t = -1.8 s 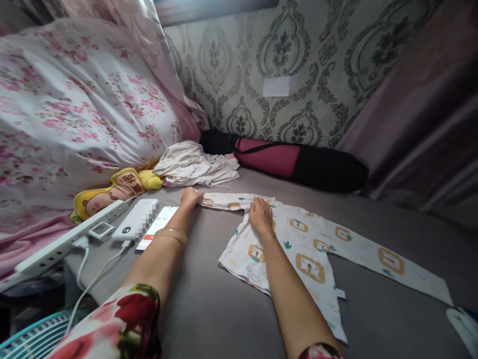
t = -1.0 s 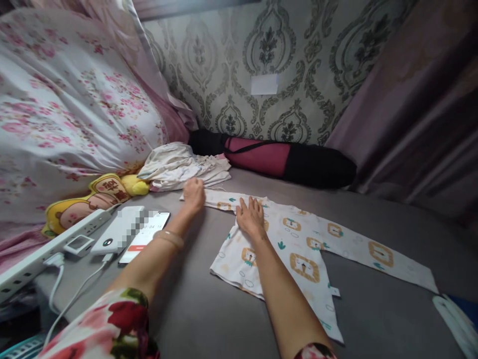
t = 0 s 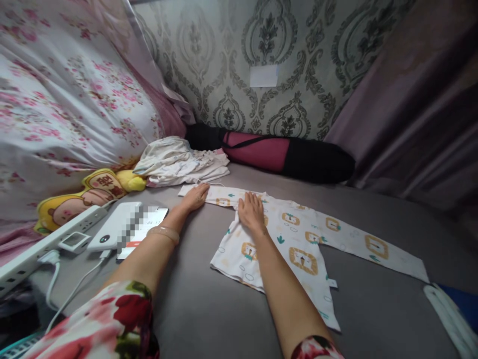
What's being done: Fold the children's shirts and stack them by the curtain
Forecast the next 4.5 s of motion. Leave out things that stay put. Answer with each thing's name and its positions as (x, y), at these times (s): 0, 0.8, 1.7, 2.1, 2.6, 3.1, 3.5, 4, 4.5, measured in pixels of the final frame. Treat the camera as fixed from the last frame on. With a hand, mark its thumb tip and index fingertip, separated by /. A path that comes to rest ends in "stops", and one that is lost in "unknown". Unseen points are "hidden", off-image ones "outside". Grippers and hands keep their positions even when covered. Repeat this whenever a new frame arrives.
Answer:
white lion-print child's shirt: (281, 243) (270, 236) (270, 242) (269, 240) (268, 242) (269, 242) (267, 240) (267, 240) (271, 239)
left hand: (206, 192)/(210, 186) (234, 221)/(228, 225) (228, 226)/(224, 220) (336, 332)/(329, 317) (340, 326)/(331, 327) (287, 258)/(292, 257) (267, 246)/(259, 228) (272, 271)/(263, 242) (256, 261)/(250, 237)
right hand: (241, 200)/(246, 194) (244, 215)/(247, 205) (331, 240)/(322, 229) (325, 244)/(320, 241) (335, 243)/(324, 240) (300, 240)/(294, 228) (278, 235)/(281, 220) (286, 212)/(290, 203) (284, 250)/(286, 231)

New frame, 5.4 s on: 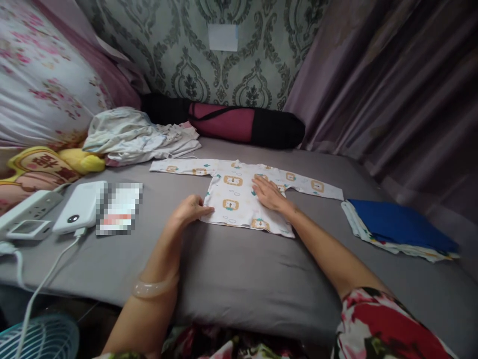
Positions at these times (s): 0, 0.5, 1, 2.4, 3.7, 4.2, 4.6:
left hand: (213, 210)/(204, 211) (202, 207)/(198, 207) (200, 207)/(197, 208) (216, 213)/(211, 196) (271, 220)/(268, 202) (272, 220)/(268, 202) (274, 208)/(268, 203)
right hand: (254, 187)/(252, 181) (238, 209)/(236, 194) (230, 261)/(217, 235) (281, 224)/(284, 209) (326, 186)/(331, 186) (326, 188)/(337, 187) unknown

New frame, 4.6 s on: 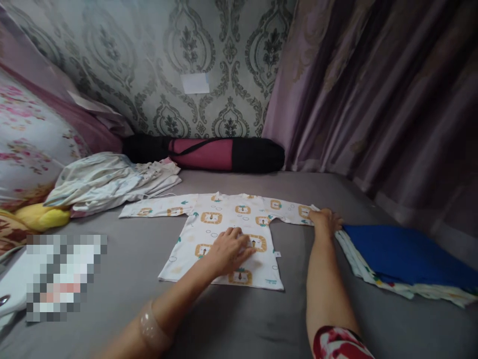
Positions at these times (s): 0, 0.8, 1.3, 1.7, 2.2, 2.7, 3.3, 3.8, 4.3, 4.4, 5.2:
left hand: (253, 250)/(249, 242) (269, 216)/(267, 205) (273, 221)/(267, 201) (259, 203)/(254, 198) (221, 194)/(222, 198) (218, 198)/(208, 188) (214, 205)/(216, 200) (213, 205)/(214, 200) (208, 204)/(212, 199) (208, 206)/(212, 200) (209, 231)/(213, 223)

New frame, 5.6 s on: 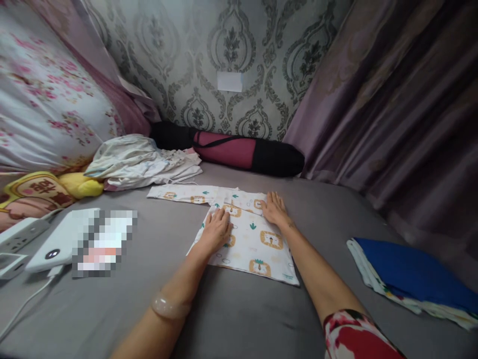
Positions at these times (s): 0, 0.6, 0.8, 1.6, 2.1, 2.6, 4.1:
left hand: (230, 224)/(231, 217) (229, 222)/(225, 213) (226, 222)/(226, 213) (217, 218)/(219, 203) (217, 218)/(220, 206) (217, 220)/(222, 207) (218, 217)/(225, 211)
right hand: (260, 202)/(268, 194) (250, 202)/(257, 196) (235, 202)/(240, 194) (218, 200)/(224, 191) (228, 195)/(236, 188) (240, 194)/(249, 188) (266, 202)/(275, 197)

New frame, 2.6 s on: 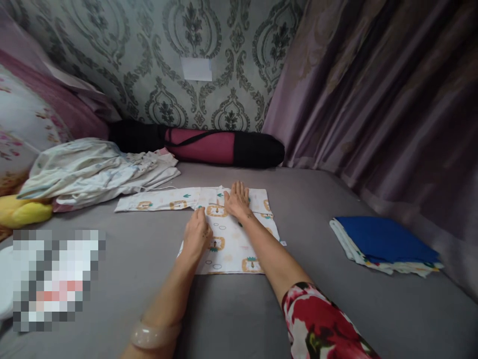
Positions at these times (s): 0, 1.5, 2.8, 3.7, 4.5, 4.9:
left hand: (203, 224)/(207, 209) (204, 221)/(210, 213) (210, 218)/(212, 207) (211, 216)/(210, 209) (209, 218)/(213, 214) (206, 218)/(209, 216)
right hand: (225, 192)/(234, 184) (253, 196)/(261, 189) (117, 212)/(114, 211) (227, 166)/(223, 159) (251, 196)/(256, 186) (256, 198)/(253, 196)

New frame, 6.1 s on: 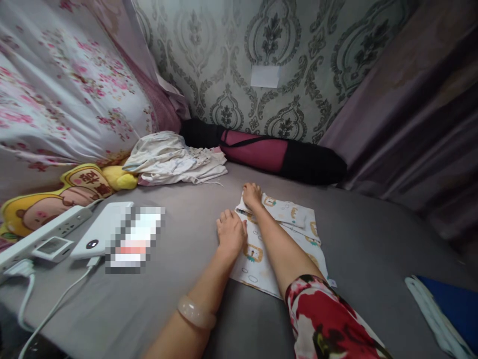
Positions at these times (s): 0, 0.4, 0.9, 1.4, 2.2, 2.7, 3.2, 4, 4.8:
left hand: (243, 221)/(236, 219) (244, 223)/(248, 211) (245, 223)/(246, 219) (247, 223)/(246, 213) (245, 218)/(244, 210) (237, 220)/(243, 212) (243, 219)/(240, 213) (241, 219)/(242, 208) (257, 228)/(254, 216)
right hand: (246, 188)/(244, 187) (249, 194)/(243, 192) (240, 197)/(244, 188) (261, 207)/(267, 197) (277, 205)/(278, 203) (245, 192)/(239, 191) (246, 189)/(243, 189) (244, 200)/(245, 192) (273, 214)/(280, 205)

